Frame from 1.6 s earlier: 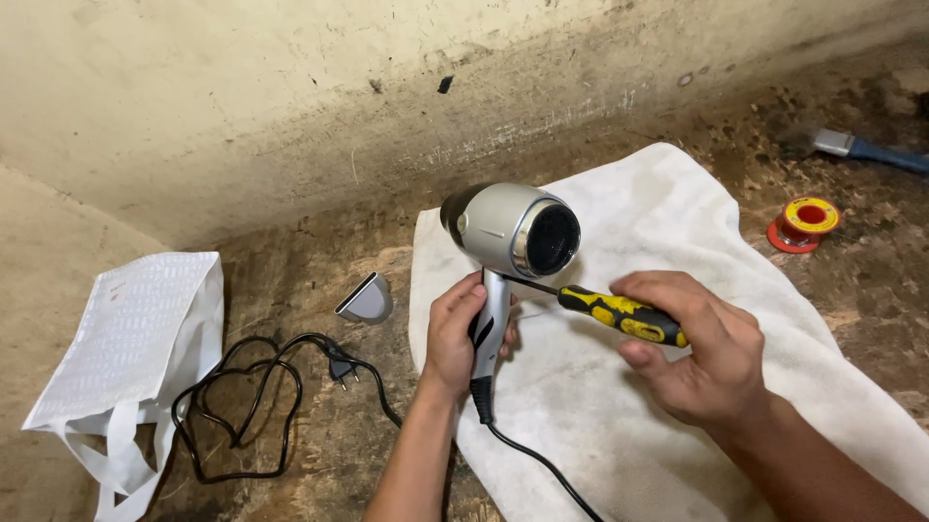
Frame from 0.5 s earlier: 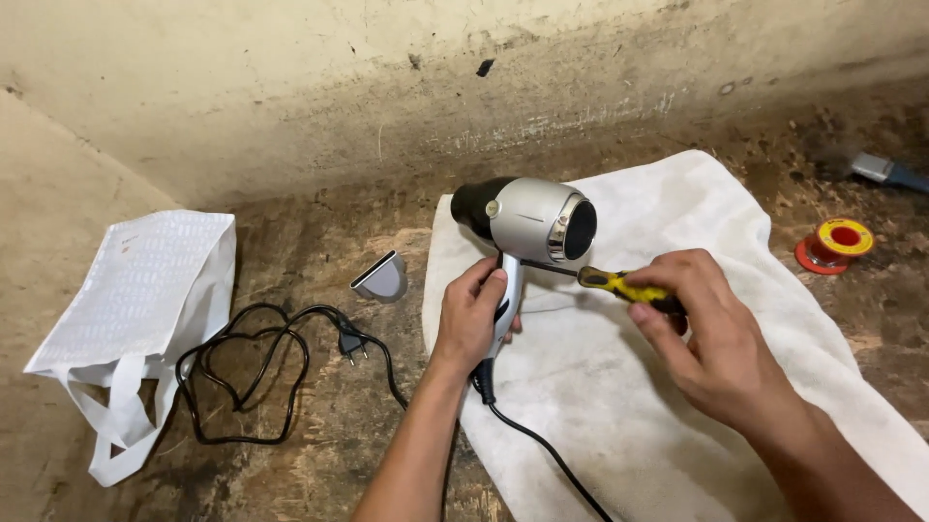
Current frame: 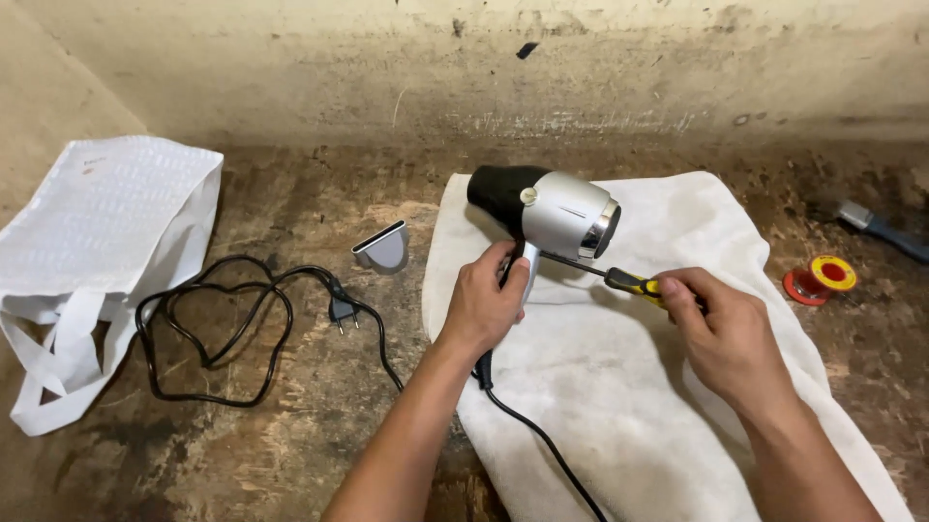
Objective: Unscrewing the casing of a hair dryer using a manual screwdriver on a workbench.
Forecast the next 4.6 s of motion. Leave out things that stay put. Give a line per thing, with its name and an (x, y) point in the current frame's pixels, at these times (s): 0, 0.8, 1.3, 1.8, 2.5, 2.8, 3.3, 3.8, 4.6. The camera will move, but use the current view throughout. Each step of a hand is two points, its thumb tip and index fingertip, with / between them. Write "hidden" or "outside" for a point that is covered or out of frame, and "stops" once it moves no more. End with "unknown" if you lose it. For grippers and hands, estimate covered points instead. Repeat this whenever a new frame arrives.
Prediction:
silver and black hair dryer: (537, 220) (544, 227) (548, 233) (551, 238) (537, 233) (539, 232) (533, 222) (520, 204) (511, 222)
yellow and black screwdriver: (627, 281) (621, 288) (621, 286) (697, 297) (677, 278) (664, 290) (682, 299) (604, 271) (642, 301)
left hand: (521, 258)/(522, 252) (527, 266)/(521, 260) (534, 267)/(530, 264) (549, 277)/(543, 278) (536, 270)/(531, 272) (539, 267)/(531, 268) (523, 258)/(528, 264) (494, 235)/(525, 244) (542, 269)/(520, 253)
right hand: (669, 284)/(656, 292) (623, 303)/(627, 283) (611, 289)/(607, 280) (608, 280)/(611, 287) (585, 272)/(590, 271) (581, 274)/(588, 276) (599, 261)/(599, 265) (605, 265)/(606, 259) (546, 340)/(542, 327)

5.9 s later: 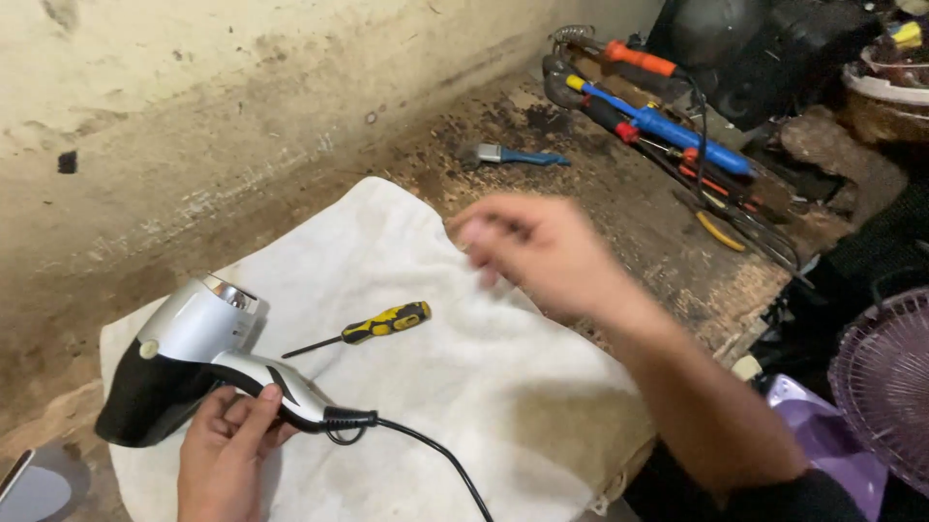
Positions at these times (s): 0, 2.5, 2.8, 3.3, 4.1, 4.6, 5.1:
silver and black hair dryer: (200, 355) hidden (218, 389) (226, 382) (213, 387) (214, 376) (217, 379)
amber-handled flat screwdriver: hidden hidden (431, 369) (410, 401) (290, 412) (236, 408) (253, 434)
right hand: (480, 235)/(463, 231) (457, 363)/(462, 343) (455, 382)/(445, 353) (461, 409)/(420, 390) (317, 385)/(314, 386) (295, 392)/(305, 395) (293, 413)/(296, 409)

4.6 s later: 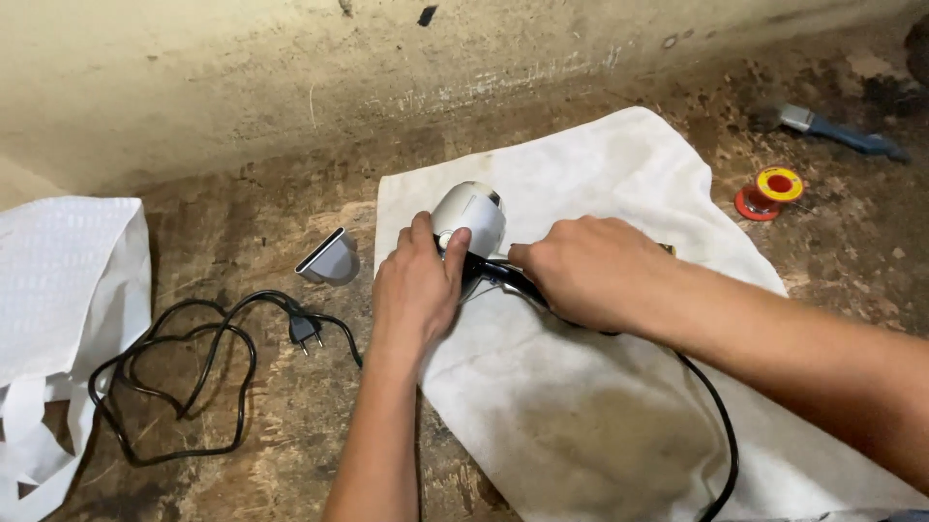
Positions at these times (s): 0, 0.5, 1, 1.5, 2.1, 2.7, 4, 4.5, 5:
silver and black hair dryer: (470, 235) (472, 239) (465, 233) (455, 227) (472, 240) (492, 236) (447, 234) (459, 227) (465, 223)
yellow and black screwdriver: (666, 249) (666, 249) (666, 249) (666, 249) (666, 249) (666, 249) (636, 164) (567, 292) (566, 283)
amber-handled flat screwdriver: (511, 262) (526, 284) (505, 292) (495, 298) (709, 200) (756, 221) stops
left hand: (464, 232)/(427, 224) (458, 234)/(424, 229) (454, 233)/(417, 231) (457, 236)/(409, 232) (481, 260)/(415, 222) (401, 252)/(391, 210) (381, 219)/(472, 260) (393, 217)/(469, 243) (403, 218)/(463, 226)
right hand: (536, 275)/(535, 282) (534, 290)/(528, 289) (521, 328)/(505, 286) (494, 304)/(490, 283) (677, 224)/(676, 196) (503, 320)/(505, 290) (661, 210)/(676, 163) (597, 321)/(628, 279) (585, 308)/(601, 278)

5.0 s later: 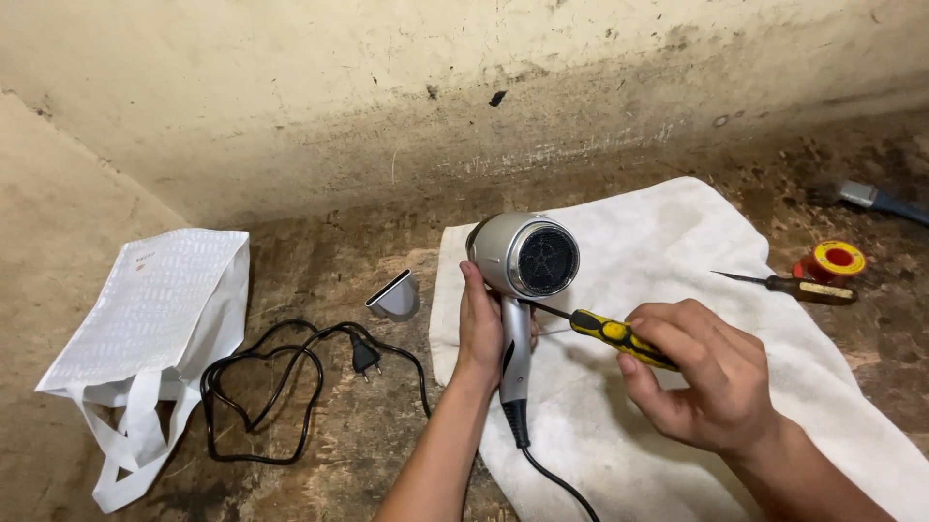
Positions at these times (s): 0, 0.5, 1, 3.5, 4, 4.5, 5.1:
silver and black hair dryer: (518, 273) (527, 272) (528, 274) hidden hidden (486, 266) (494, 287)
yellow and black screwdriver: (610, 332) (622, 331) (626, 322) hidden hidden (631, 279) (631, 279)
left hand: (464, 264)/(517, 275) (478, 264)/(489, 245) (479, 264)/(485, 248) unknown
right hand: (626, 356)/(641, 328) (637, 350)/(660, 309) (640, 340)/(664, 306) unknown

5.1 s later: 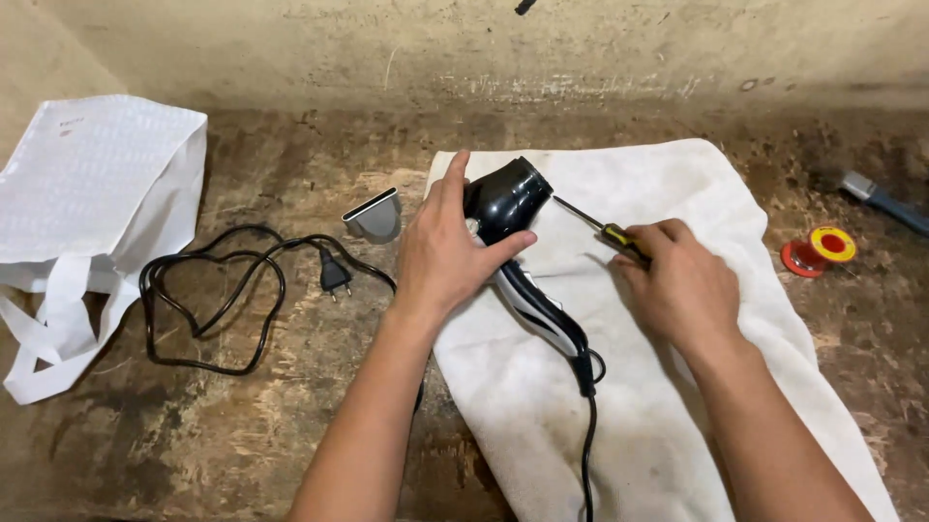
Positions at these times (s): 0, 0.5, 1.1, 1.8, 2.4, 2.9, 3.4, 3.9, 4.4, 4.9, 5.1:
silver and black hair dryer: (501, 220) (511, 217) (508, 221) (507, 222) (495, 206) (490, 202) (495, 203) (497, 206) (504, 207) (510, 214) (511, 211)
amber-handled flat screwdriver: hidden hidden (621, 359) (566, 308) (517, 263) (535, 234) (533, 245) (539, 249) (549, 252) (543, 264) (532, 261)
left hand: (532, 240)/(466, 154) (529, 236)/(473, 178) (528, 240)/(471, 183) (507, 206)/(473, 192) (509, 216)/(455, 189) (506, 219)/(450, 186) (520, 234)/(455, 194) (520, 235)/(458, 192) (527, 240)/(465, 190) (528, 249)/(469, 188) (529, 250)/(470, 188)
right hand: (622, 266)/(630, 239) (677, 290)/(670, 238) (641, 389)/(612, 347) (543, 310)/(532, 286) (515, 285)/(519, 256) (521, 252)/(517, 230) (557, 272)/(536, 243) (565, 273)/(548, 250) (574, 267)/(553, 252) (576, 281)/(554, 264) (561, 293)/(546, 263)

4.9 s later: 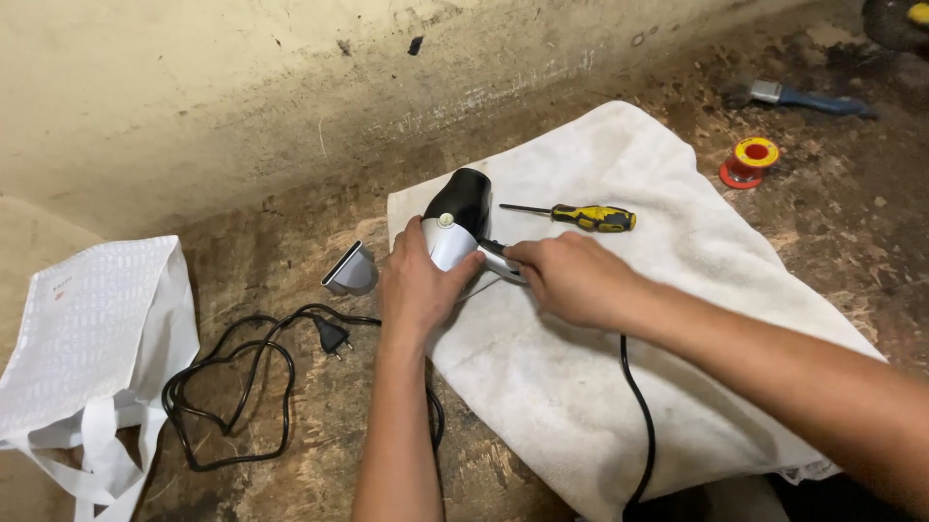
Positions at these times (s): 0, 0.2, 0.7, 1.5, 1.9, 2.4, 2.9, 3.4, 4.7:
silver and black hair dryer: (457, 229) (457, 226) (452, 222) (471, 231) (463, 208) (476, 196) (475, 197) (458, 185) (457, 183)
amber-handled flat screwdriver: (507, 261) (497, 261) (477, 247) (562, 211) (565, 230) stops
left hand: (482, 254)/(416, 219) (483, 254)/(417, 219) (477, 249)/(419, 221) (492, 258)/(429, 215) (481, 237)/(387, 192) (518, 235)/(519, 243) (520, 242)/(504, 275) (480, 232)/(498, 216) (475, 223)/(476, 224)
right hand: (529, 267)/(509, 258) (522, 282)/(503, 260) (497, 272)/(485, 244) (572, 222)/(570, 204) (522, 272)/(525, 287) (519, 264)/(537, 282) (524, 258)/(532, 281) (535, 240)/(513, 290) (492, 328)/(503, 329)

